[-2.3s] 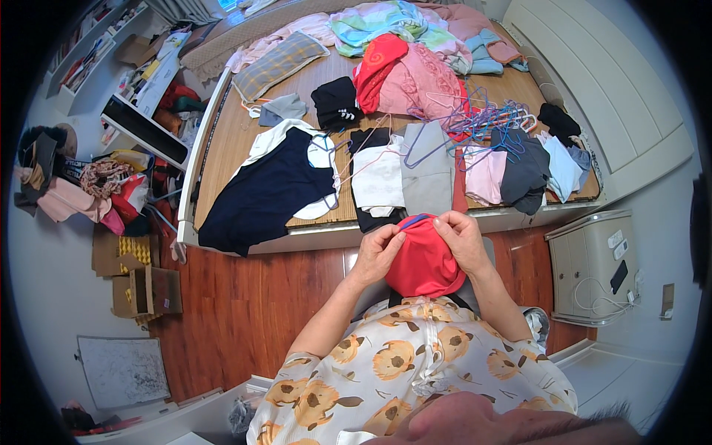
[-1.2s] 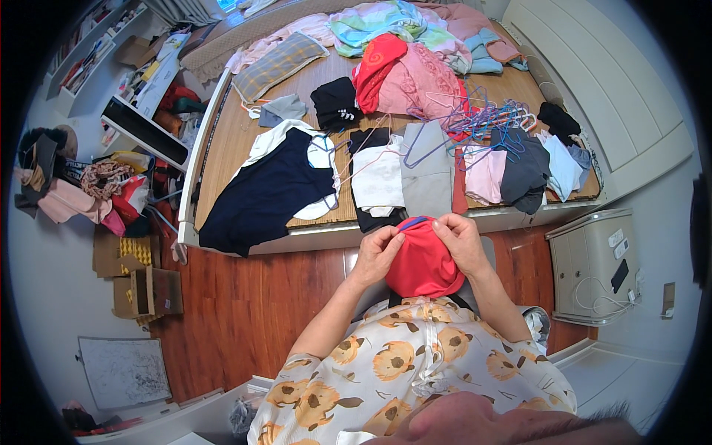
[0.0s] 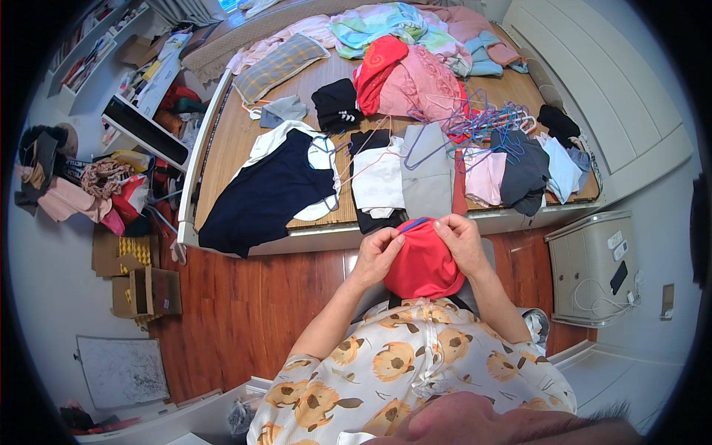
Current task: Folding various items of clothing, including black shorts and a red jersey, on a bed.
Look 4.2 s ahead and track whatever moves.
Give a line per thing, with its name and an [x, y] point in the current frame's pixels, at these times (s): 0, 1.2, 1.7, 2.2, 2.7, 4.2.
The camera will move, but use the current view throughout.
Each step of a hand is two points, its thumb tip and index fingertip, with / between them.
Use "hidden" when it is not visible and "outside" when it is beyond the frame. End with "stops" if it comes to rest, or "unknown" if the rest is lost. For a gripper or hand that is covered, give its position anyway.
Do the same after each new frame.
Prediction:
red jersey with white sleeves: [423, 261] [398, 242] [407, 237] [436, 225] [410, 258] [425, 243]
left hand: [402, 239]/[402, 243] [365, 210]/[378, 208] [371, 215]/[381, 210] [396, 228]/[400, 226] [403, 230]/[403, 237] [400, 232]/[399, 229]
right hand: [435, 225]/[433, 233] [420, 241]/[419, 213] [445, 217]/[440, 217] [496, 192]/[487, 186] [415, 245]/[419, 243] [451, 219]/[447, 227]

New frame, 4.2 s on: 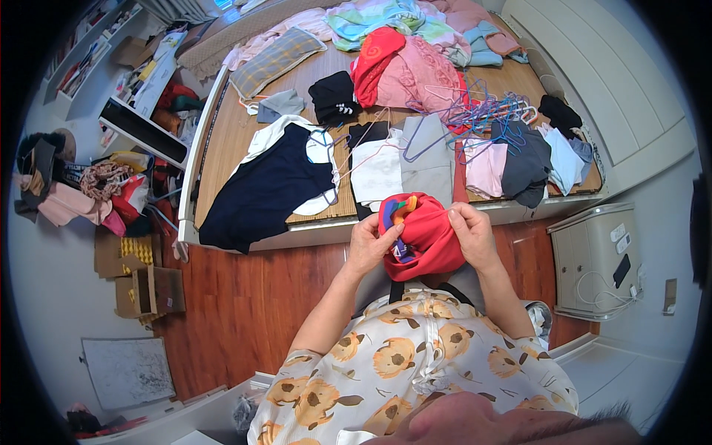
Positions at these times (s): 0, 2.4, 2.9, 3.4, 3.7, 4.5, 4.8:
red jersey with white sleeves: [424, 237] [420, 229] [431, 216] [423, 208] [407, 223] [425, 244] [416, 238]
left hand: [399, 226]/[398, 223] [381, 212]/[383, 219] [359, 203]/[366, 209] [336, 197]/[344, 189] [335, 194]/[353, 183] [392, 215]/[407, 202] [387, 213]/[400, 202]

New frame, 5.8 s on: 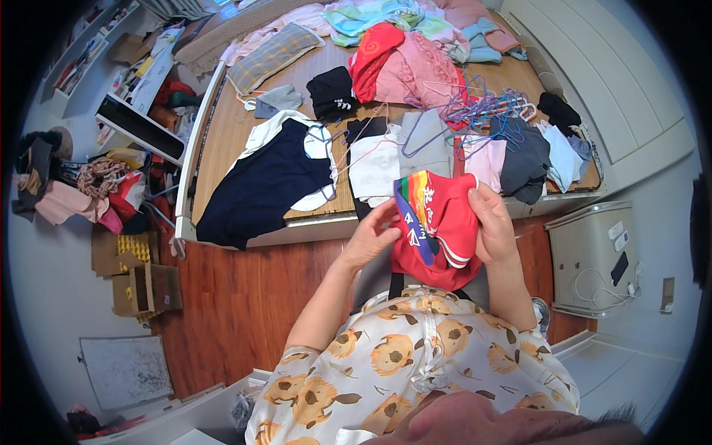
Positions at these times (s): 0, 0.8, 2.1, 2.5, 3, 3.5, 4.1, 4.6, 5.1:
red jersey with white sleeves: [436, 228] [417, 207] [416, 224] [409, 237] [423, 225] [410, 216] [433, 237] [414, 232] [407, 226]
left hand: [401, 229]/[399, 204] [334, 170]/[343, 181] [395, 222]/[397, 209] [415, 197]/[408, 197] [413, 205]/[408, 194] [359, 176]/[353, 169] [440, 250]/[437, 236] [390, 210]/[412, 197] [392, 208]/[407, 192]
right hand: [473, 191]/[455, 184] [521, 189]/[508, 182] [461, 194]/[448, 197] [420, 235]/[423, 213] [452, 210]/[450, 191] [470, 204]/[461, 188] [474, 184]/[460, 183] [460, 192]/[452, 195] [438, 219]/[431, 225]

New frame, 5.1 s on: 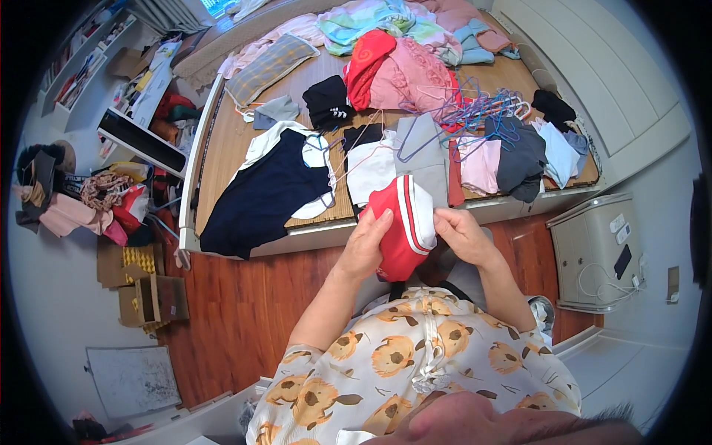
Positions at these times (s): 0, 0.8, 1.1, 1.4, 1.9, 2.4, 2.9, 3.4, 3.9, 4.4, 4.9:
red jersey with white sleeves: [402, 228] [407, 235] [405, 231] [414, 219] [411, 225] [407, 225] [405, 230] stops
left hand: [386, 211]/[401, 195] [396, 221]/[407, 202] [394, 215]/[405, 199] [377, 201]/[390, 188] stops
right hand: [432, 220]/[426, 226] [416, 240]/[403, 230] [430, 221]/[420, 215] [478, 194]/[469, 192] [471, 201]/[468, 194] [461, 207]/[451, 192] [455, 210]/[441, 198] [465, 202]/[457, 189] [453, 213]/[446, 197] [454, 207]/[445, 199] [455, 205]/[448, 200]

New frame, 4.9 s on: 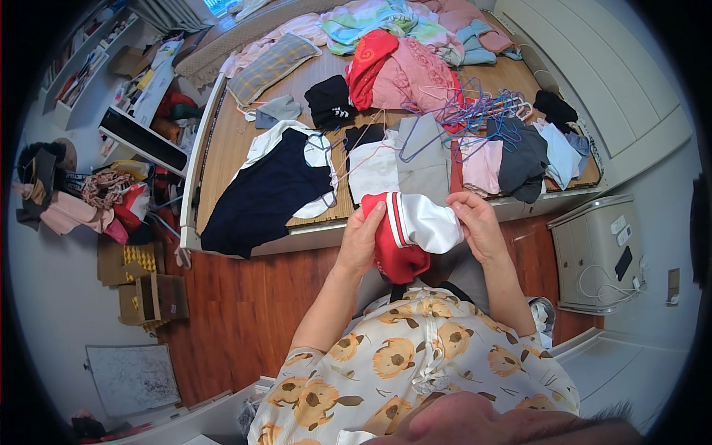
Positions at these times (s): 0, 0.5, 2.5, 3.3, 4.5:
red jersey with white sleeves: [407, 233] [408, 234] hidden [404, 234] [402, 219]

